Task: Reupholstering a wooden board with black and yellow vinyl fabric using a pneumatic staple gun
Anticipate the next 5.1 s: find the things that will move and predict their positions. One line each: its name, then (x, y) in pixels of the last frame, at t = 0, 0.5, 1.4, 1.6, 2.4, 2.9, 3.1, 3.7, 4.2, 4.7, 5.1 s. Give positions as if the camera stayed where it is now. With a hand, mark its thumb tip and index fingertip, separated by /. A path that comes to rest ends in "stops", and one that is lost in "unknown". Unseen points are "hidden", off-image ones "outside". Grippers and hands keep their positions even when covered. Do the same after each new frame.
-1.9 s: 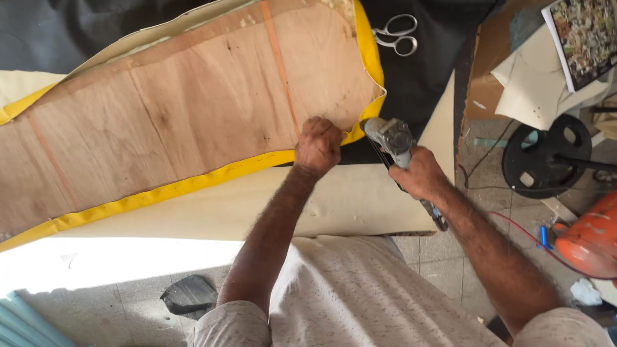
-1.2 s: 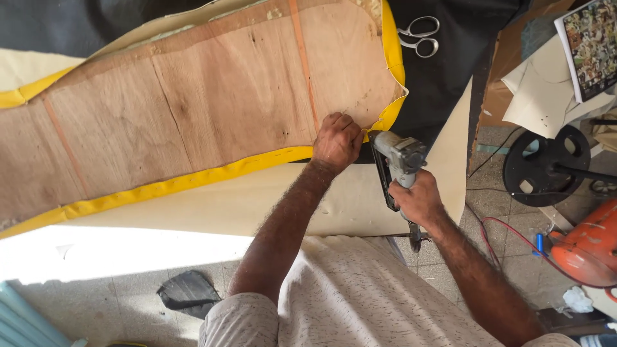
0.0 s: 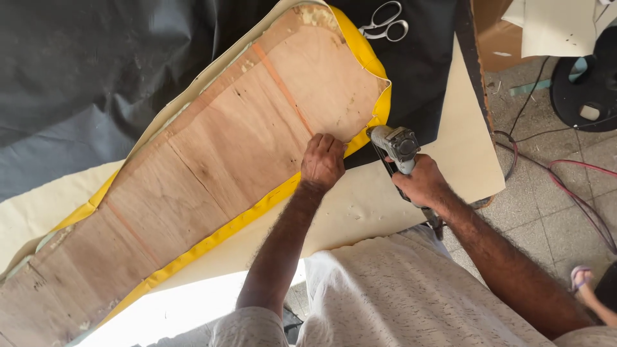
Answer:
long wooden board with yellow vinyl cover: (188, 178) (189, 180) (189, 181) (186, 186) (187, 195) (190, 189) (199, 178) (214, 168) (215, 162) (215, 166) (216, 160)
grey pneumatic staple gun: (399, 154) (383, 166) (368, 172) (366, 174) (341, 185) (422, 203) (443, 184) (432, 97) (420, 97) (431, 79) (427, 77)
left hand: (347, 144)/(339, 147) (343, 141)/(339, 147) (330, 151)/(326, 155) (329, 150)/(323, 154) (313, 127)/(311, 128) (391, 96)/(378, 87) (394, 84)/(387, 82) (382, 88)/(376, 100) (379, 87)/(373, 98) (378, 83)/(376, 98) (376, 83)/(374, 98)
right hand: (395, 177)/(397, 179) (387, 183)/(387, 186) (367, 192)/(373, 194) (366, 193)/(369, 196) (346, 206)/(347, 204) (423, 220)/(429, 213) (444, 207)/(446, 192) (446, 104)/(432, 89) (435, 109)/(428, 93) (442, 83)/(427, 74) (441, 89)/(425, 72)

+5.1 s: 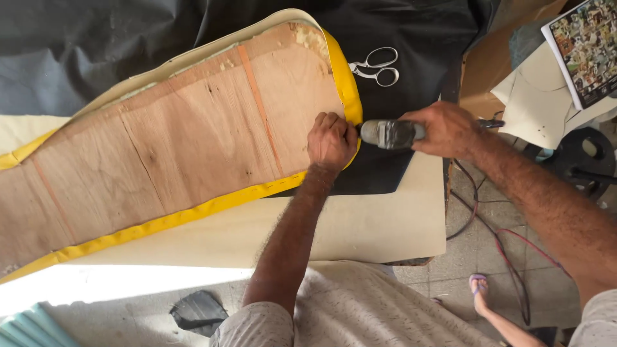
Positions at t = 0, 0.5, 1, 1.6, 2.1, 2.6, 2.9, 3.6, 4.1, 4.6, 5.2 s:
long wooden board with yellow vinyl cover: (164, 149) (159, 152) (157, 165) (160, 155) (108, 180) (193, 103) (185, 105) (140, 135) (132, 137) (142, 143) (104, 158)
grey pneumatic staple gun: (395, 134) (382, 99) (383, 206) (324, 243) (324, 243) (324, 243) (324, 243) (324, 243) (324, 243) (312, 245) (258, 238)
left hand: (349, 122)/(344, 135) (350, 123)/(345, 135) (372, 120)/(365, 120) (102, 219)/(94, 218) unknown
right hand: (407, 147)/(398, 126) (398, 113)/(394, 97) (395, 224)/(394, 194) (352, 150)/(354, 152) (312, 163)/(323, 163) (336, 107)/(347, 92) (244, 221)/(238, 210) (134, 231)/(136, 214) (112, 217)/(131, 208) (289, 235)/(282, 202) (237, 267)/(245, 265)

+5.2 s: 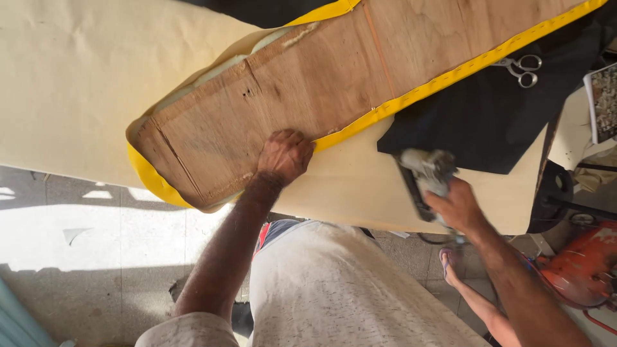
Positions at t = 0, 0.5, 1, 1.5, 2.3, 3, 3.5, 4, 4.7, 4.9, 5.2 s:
long wooden board with yellow vinyl cover: (357, 67) (352, 71) (347, 72) (328, 80) (314, 90) (303, 91) (307, 93) (296, 101) (281, 113) (275, 111) (270, 119)
grey pneumatic staple gun: (429, 181) (387, 153) (355, 169) (350, 170) (345, 184) (323, 185) (316, 190) (313, 196) (291, 209) stops
left hand: (314, 145)/(303, 152) (312, 146)/(305, 151) (313, 147)/(308, 151) (282, 175)/(279, 177) (278, 164)/(272, 169) (281, 168)/(275, 169) (251, 194)/(247, 197) (253, 181)/(244, 187) (253, 183)/(248, 185) (250, 184)/(246, 187) (234, 202)/(231, 202)
right hand: (428, 199)/(434, 198) (381, 171)/(382, 182) (348, 191)/(349, 196) (341, 192)/(341, 201) (332, 194)/(334, 204) (309, 199)/(313, 200) (313, 211)/(319, 217) (305, 213)/(311, 222) (282, 226)/(291, 231) (282, 226)/(289, 231) (278, 223)/(287, 233)

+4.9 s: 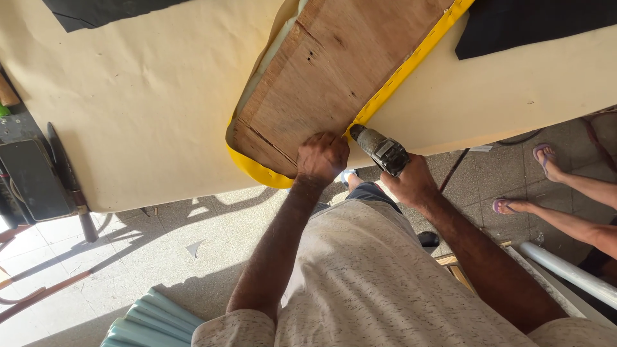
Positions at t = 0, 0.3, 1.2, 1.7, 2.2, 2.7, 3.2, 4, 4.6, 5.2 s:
long wooden board with yellow vinyl cover: (342, 63) (338, 74) (337, 75) (326, 84) (329, 74) (336, 77) (335, 71) (326, 76) (319, 94) (315, 96)
grey pneumatic staple gun: (384, 153) (381, 156) (368, 174) (359, 179) (374, 113) (368, 43) (368, 43) (366, 203) (342, 199) (323, 201)
left hand: (344, 145)/(340, 150) (335, 168)/(330, 169) (328, 157)/(326, 160) (319, 166)/(314, 171) (303, 166)/(303, 167) (311, 193)/(275, 145) (310, 181)/(282, 137) (304, 177)/(280, 138) (298, 165)/(282, 136) (286, 151)/(277, 133)
right hand: (386, 174)/(394, 176) (381, 173)/(393, 179) (370, 192)/(379, 195) (361, 200)/(366, 197) (376, 143)/(384, 125) (302, 191)/(301, 191) (291, 178)/(301, 177) (360, 220)/(364, 205) (342, 212)/(345, 218) (326, 219)/(331, 218)

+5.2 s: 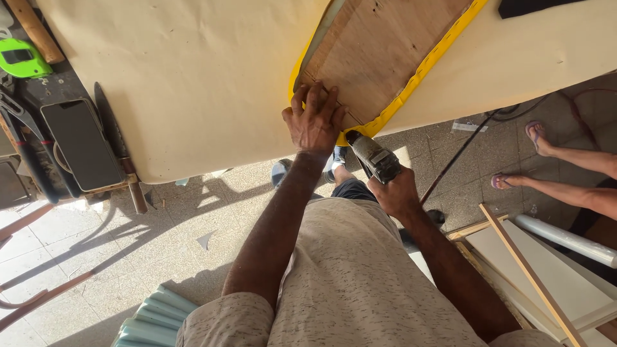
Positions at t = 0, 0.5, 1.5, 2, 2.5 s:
long wooden board with yellow vinyl cover: (381, 48) (384, 38) outside outside outside
grey pneumatic staple gun: (377, 160) (377, 154) outside outside outside
left hand: (347, 108)/(336, 91) (328, 103)/(326, 90) (343, 63)/(342, 54) outside outside
right hand: (379, 179)/(382, 178) (375, 178)/(379, 180) (558, 40)/outside outside unknown

